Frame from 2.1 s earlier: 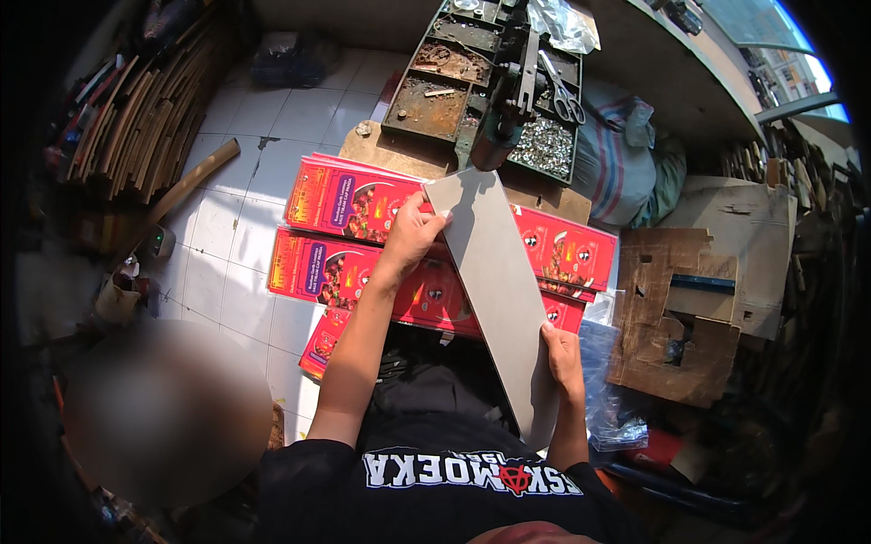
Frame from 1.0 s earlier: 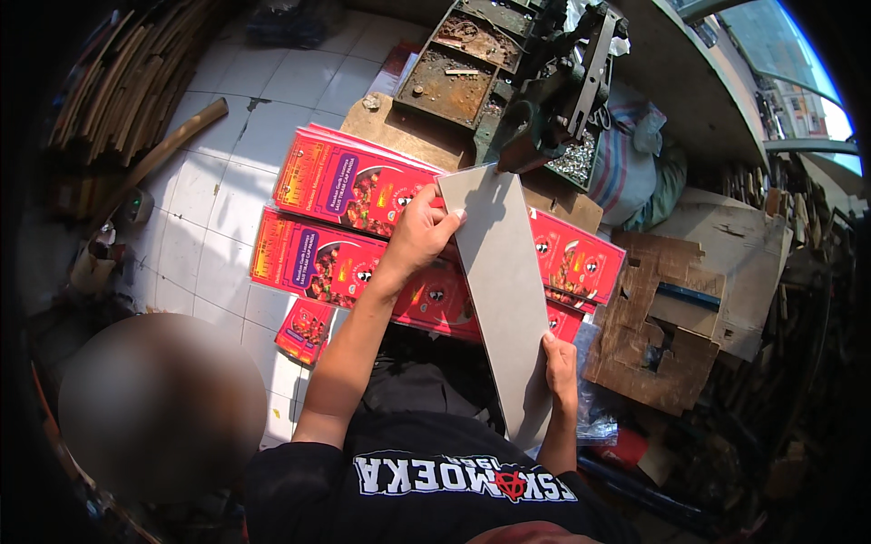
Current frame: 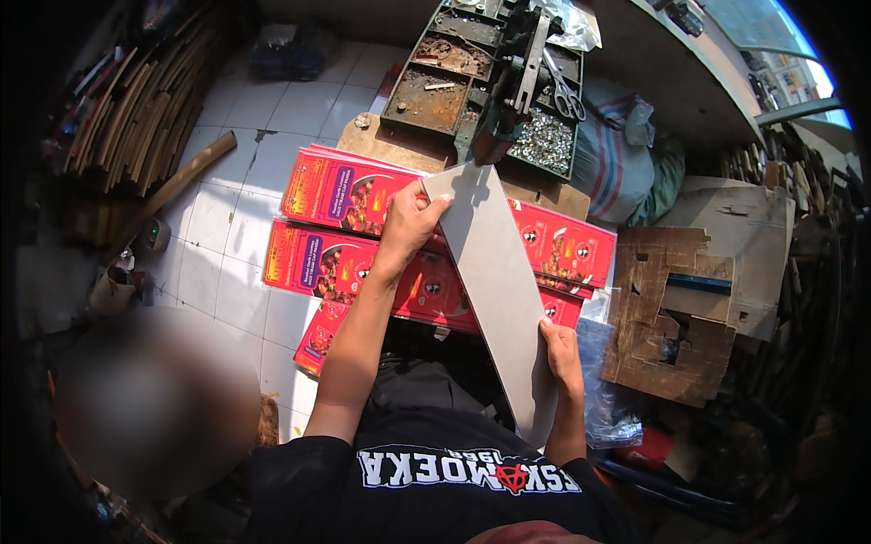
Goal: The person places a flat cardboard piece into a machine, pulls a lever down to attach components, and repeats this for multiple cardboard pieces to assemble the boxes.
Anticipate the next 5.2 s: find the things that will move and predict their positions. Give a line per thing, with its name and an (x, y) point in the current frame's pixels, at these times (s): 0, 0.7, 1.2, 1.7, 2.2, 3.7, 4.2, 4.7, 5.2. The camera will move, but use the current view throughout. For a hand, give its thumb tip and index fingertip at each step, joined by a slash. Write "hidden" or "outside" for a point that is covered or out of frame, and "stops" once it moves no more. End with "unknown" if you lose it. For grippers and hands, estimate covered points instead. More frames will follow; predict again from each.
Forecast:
long red printed cardboard strip with grey back: (498, 286) (496, 283) (497, 286) (488, 294) (443, 317) (410, 362) (502, 303) (517, 294) (516, 284)
left hand: (446, 197)/(446, 186) (448, 200)/(448, 187) (442, 199)/(445, 188) (436, 216)/(440, 206) (391, 251)/(408, 247) (347, 266)/(368, 258) (449, 216)/(452, 210) (477, 200)/(477, 192) (474, 197)/(473, 185)
right hand: (546, 319)/(548, 348) (545, 323)/(547, 351) (559, 317)/(540, 336) (557, 234)/(546, 228) (505, 177)/(500, 170) (485, 158)/(485, 157) (530, 363)/(531, 321) (538, 322)/(557, 282) (535, 310)/(554, 272)

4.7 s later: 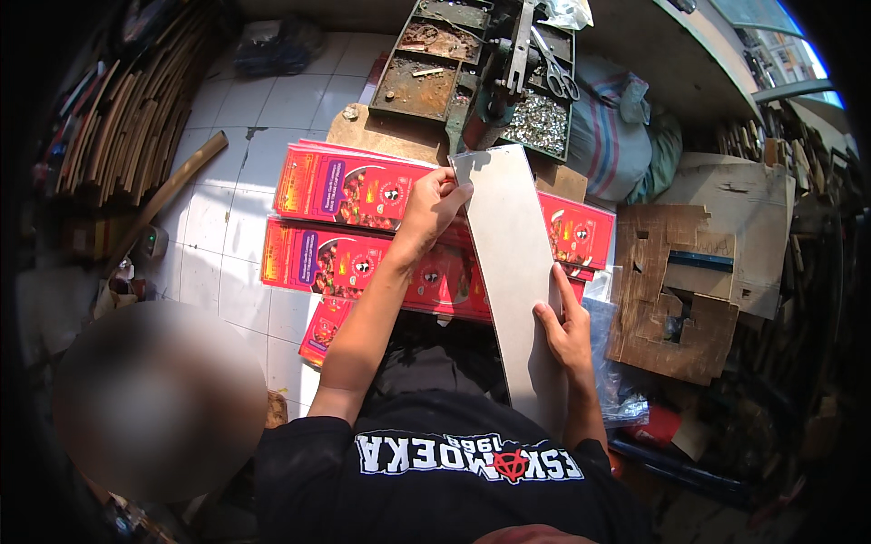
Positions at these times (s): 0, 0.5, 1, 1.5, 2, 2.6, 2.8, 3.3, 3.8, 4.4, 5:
long red printed cardboard strip with grey back: (517, 279) (516, 269) (516, 268) (515, 272) (516, 272) (517, 267) (517, 285) (502, 295) (522, 303) (516, 295) (500, 300)
left hand: (471, 186)/(471, 178) (468, 183)/(467, 171) (469, 184)/(468, 171) (467, 183)/(450, 145) (468, 181)/(451, 147) (467, 182)/(448, 145) (470, 204)/(446, 163) (460, 218)/(434, 161) (353, 237)/(385, 212) (362, 233)/(377, 213) (340, 231)/(363, 221)
right hand: (539, 306)/(557, 265) (536, 294)/(553, 255) (537, 295)/(553, 256) (534, 293)/(552, 254) (536, 291)/(552, 252) (537, 293)/(553, 254) (539, 309)/(549, 279) (530, 417)/(492, 334) (527, 359)/(564, 299) (527, 350)/(560, 296) (521, 352)/(548, 301)

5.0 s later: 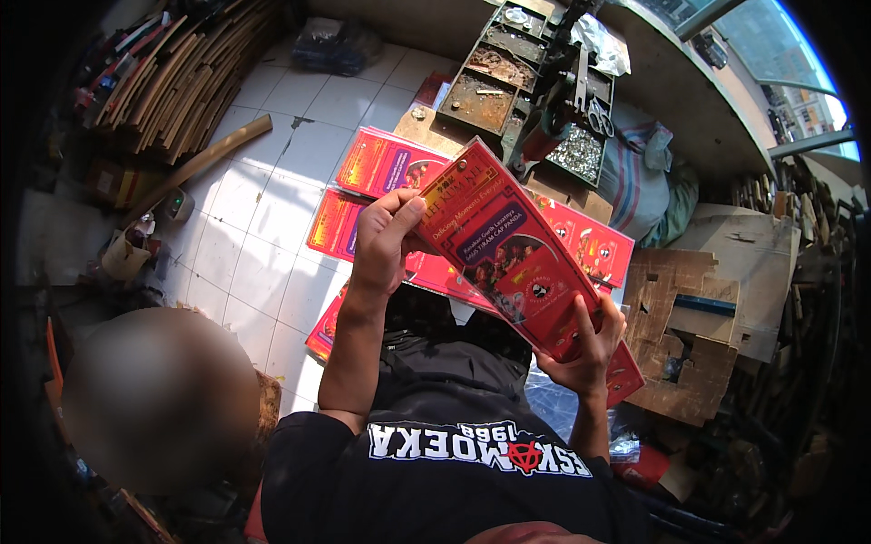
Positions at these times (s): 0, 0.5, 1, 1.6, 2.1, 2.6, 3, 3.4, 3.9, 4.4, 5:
long red printed cardboard strip with grey back: (539, 286) (534, 281) (588, 260) (584, 262) (562, 263) (501, 301) (461, 267) (470, 275) (474, 264) (466, 266) (466, 266)
left hand: (414, 199)/(433, 197) (427, 202)/(412, 174) (502, 175)/(443, 77) (499, 165)/(433, 85) (465, 167)/(425, 102) (368, 261)/(352, 238) (339, 249)/(320, 227) (378, 227)/(360, 186) (377, 185)/(372, 146) (370, 187)/(363, 150) (429, 203)/(422, 176)
right hand: (544, 347)/(577, 296) (536, 352)/(572, 296) (557, 334)/(625, 292) (558, 333)/(624, 304) (544, 337)/(600, 287) (510, 346)/(515, 296) (491, 263)/(492, 214) (569, 273)/(610, 240) (577, 271)/(615, 241) (564, 270)/(601, 245) (527, 260)/(565, 236)

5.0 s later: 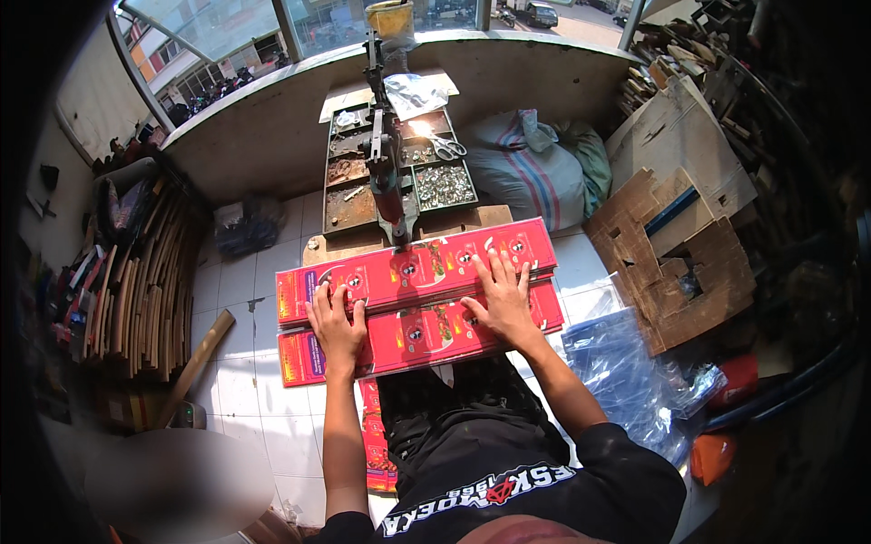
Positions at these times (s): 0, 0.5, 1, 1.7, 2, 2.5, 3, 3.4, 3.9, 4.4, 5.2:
right hand: (465, 299)/(479, 258) (500, 292)/(529, 256) (498, 265)/(521, 224) (480, 278)/(488, 252) (481, 277)/(491, 247) (481, 278)/(495, 244) (478, 279)/(495, 244) (477, 279)/(493, 245) (477, 283)/(496, 243) (477, 286)/(508, 246) (498, 258)/(520, 237)

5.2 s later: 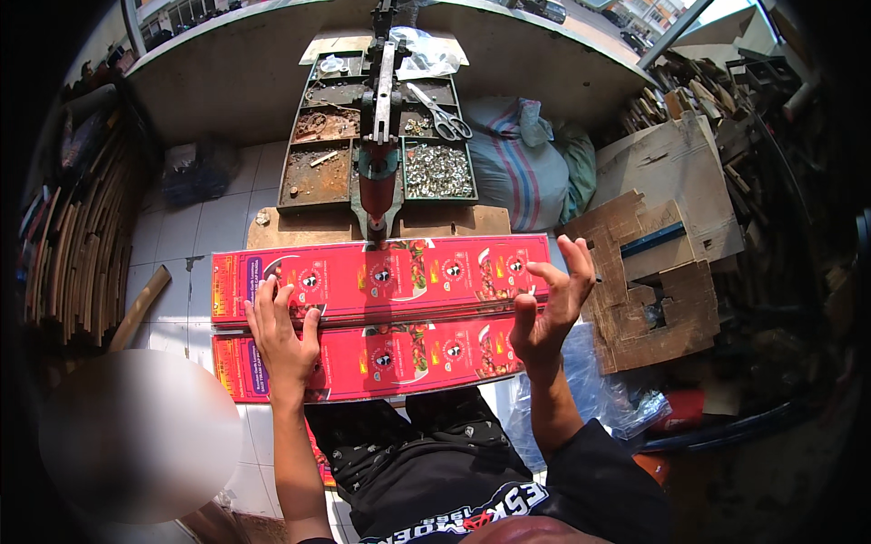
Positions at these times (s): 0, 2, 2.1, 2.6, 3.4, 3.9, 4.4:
left hand: (308, 312)/(288, 286) (319, 311)/(292, 285) (319, 311)/(292, 286) (316, 309)/(290, 282) (318, 309)/(292, 282) (315, 337)/(291, 331) (285, 537)/outside
right hand: (511, 294)/(535, 266) (519, 292)/(526, 286) (493, 289)/(503, 285) (501, 273)/(508, 270) (467, 266)/(482, 265) (444, 275)/(462, 271) (444, 283)/(461, 271)

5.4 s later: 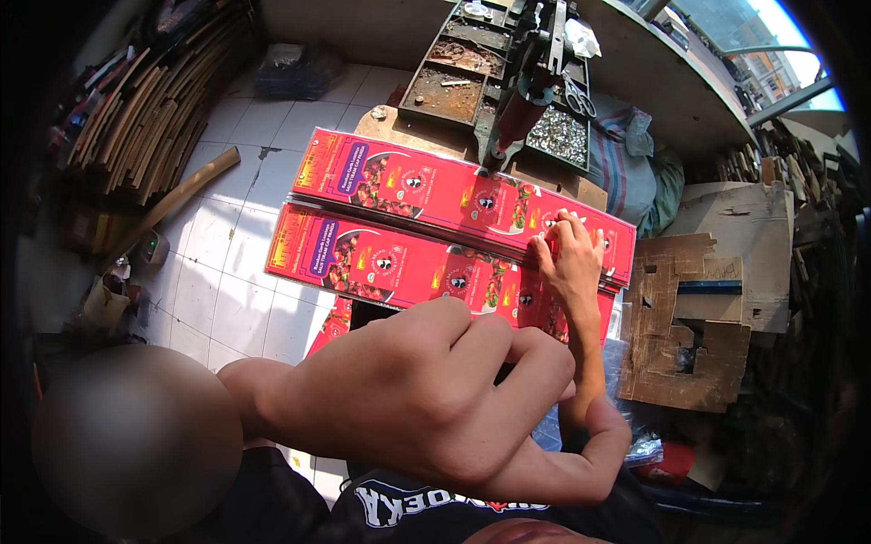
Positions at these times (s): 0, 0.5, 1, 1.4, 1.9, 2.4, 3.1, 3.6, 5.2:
left hand: (522, 365)/(561, 397) (595, 462)/(626, 441) outside outside (433, 225)/(417, 190) (425, 231)/(413, 194) (425, 230)/(413, 194) unknown
right hand: (535, 239)/(552, 235) (533, 233)/(551, 233) (527, 227)/(547, 224) (534, 233)/(555, 228) (560, 139)/(565, 138) (533, 139)/(545, 122) (551, 131)/(547, 123) (565, 123)/(564, 117) (564, 121)/(566, 118)

